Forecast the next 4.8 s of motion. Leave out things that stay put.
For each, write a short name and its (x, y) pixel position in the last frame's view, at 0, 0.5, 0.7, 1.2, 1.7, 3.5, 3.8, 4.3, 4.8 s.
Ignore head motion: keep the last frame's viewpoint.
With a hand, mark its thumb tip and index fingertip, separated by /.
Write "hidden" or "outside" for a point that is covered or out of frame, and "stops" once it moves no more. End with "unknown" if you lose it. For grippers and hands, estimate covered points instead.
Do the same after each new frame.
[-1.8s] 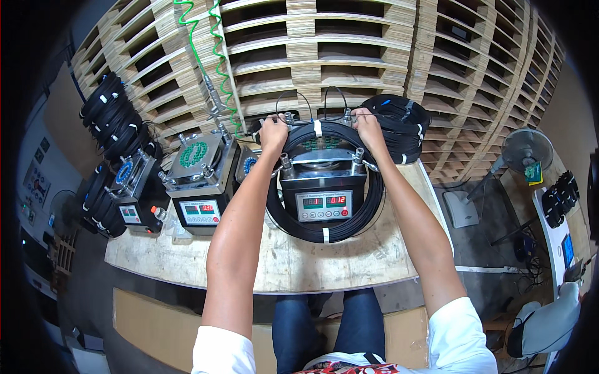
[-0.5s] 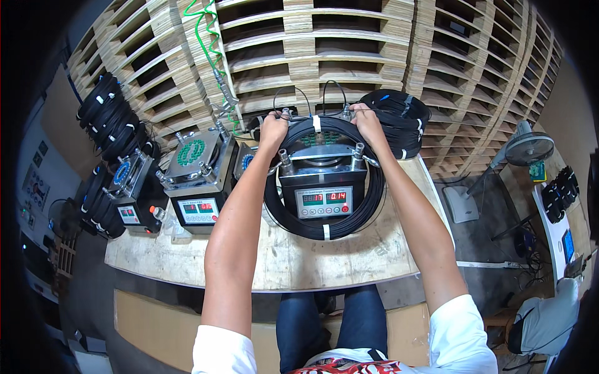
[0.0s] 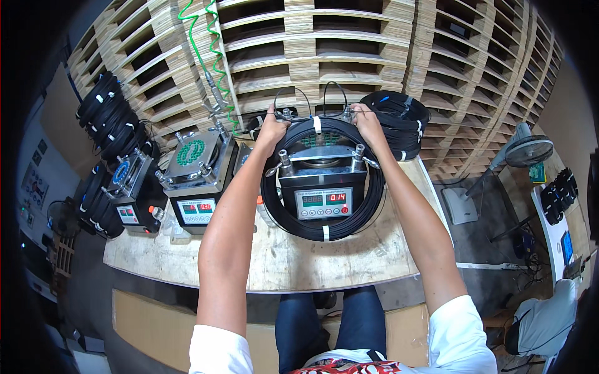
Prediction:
left hand: (289, 122)/(274, 107) (283, 119)/(274, 107) (285, 116)/(275, 108) (286, 117)/(274, 110) (286, 117)/(273, 110) (276, 117)/(276, 119) (278, 117)/(278, 118) (277, 119)/(280, 115) (282, 113)/(279, 112)
right hand: (357, 106)/(351, 107) (358, 113)/(351, 109) (357, 115)/(351, 109) (357, 115)/(349, 109) (358, 114)/(350, 109) (356, 117)/(355, 119) (356, 111)/(353, 114) (353, 108)/(349, 111) (353, 108)/(348, 111)

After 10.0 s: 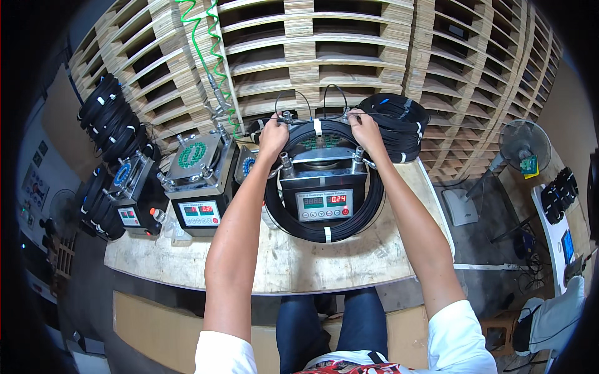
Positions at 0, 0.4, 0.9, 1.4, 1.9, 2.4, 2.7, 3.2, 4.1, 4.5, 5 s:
left hand: (283, 124)/(280, 115) (288, 122)/(282, 116) (290, 121)/(284, 124) (288, 121)/(282, 123) (289, 121)/(283, 124) (290, 120)/(281, 120) (291, 122)/(276, 115) (290, 124)/(273, 111) (289, 122)/(273, 111) (289, 125)/(273, 111) (290, 127)/(268, 107)

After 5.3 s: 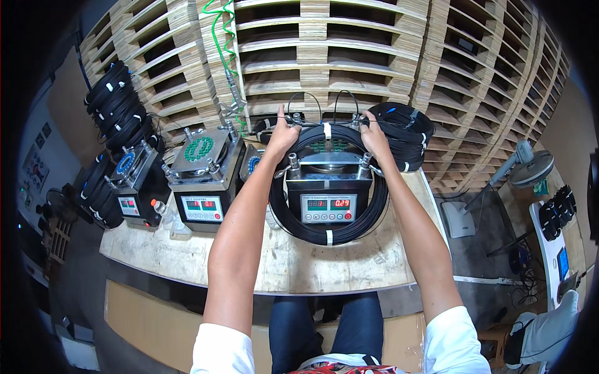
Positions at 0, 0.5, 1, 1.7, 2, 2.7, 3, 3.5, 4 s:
left hand: (300, 127)/(280, 107) (297, 125)/(273, 106) (302, 121)/(276, 105) (299, 119)/(277, 107) (297, 119)/(279, 109) (295, 125)/(295, 128) (290, 126)/(295, 127) (295, 125)/(299, 126) (292, 125)/(291, 123)
right hand: (363, 125)/(367, 110) (361, 127)/(360, 111) (363, 127)/(367, 107) (362, 125)/(363, 108) (361, 125)/(363, 109) (359, 112)/(361, 122) (361, 112)/(355, 113) (357, 110)/(363, 106) (344, 116)/(339, 111)

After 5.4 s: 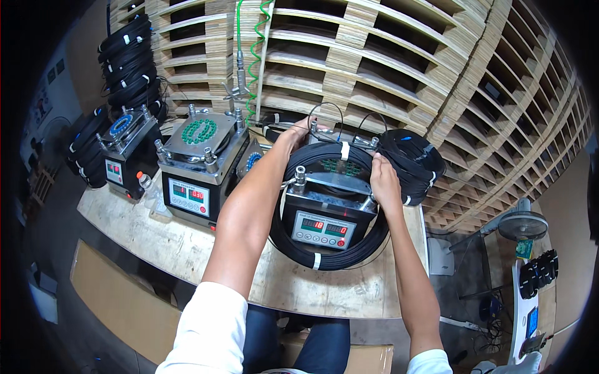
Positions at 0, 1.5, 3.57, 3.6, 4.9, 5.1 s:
coiled black fiber cable with white tape: (329, 206) (329, 206) (326, 208) (325, 207) (319, 204) (315, 206)
left hand: (314, 117)/(323, 130) (298, 188)/(288, 186) (297, 189)/(282, 151) (298, 190)/(283, 152) (317, 123)/(322, 118) (317, 143)/(321, 139)
right hand: (377, 155)/(371, 157) (367, 152)/(361, 162) (390, 128)/(390, 122) (381, 127)/(380, 122) (364, 147)/(369, 148) (365, 149)/(370, 150)

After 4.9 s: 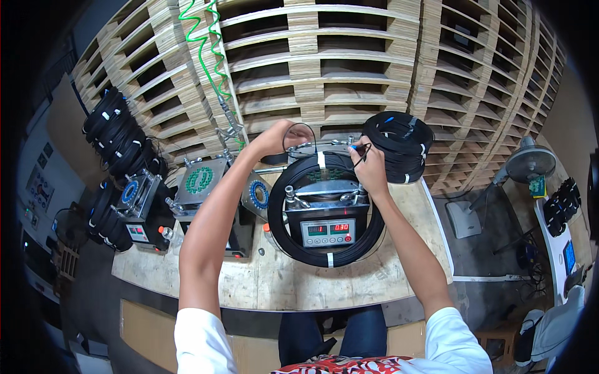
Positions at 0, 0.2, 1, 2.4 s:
left hand: (305, 141)/(308, 135) (313, 156)/(315, 151) (293, 140)/(286, 138) (271, 246)/(271, 220)
right hand: (350, 149)/(356, 148) (352, 150)/(357, 150) (358, 146)/(361, 146) (395, 214)/(390, 196)

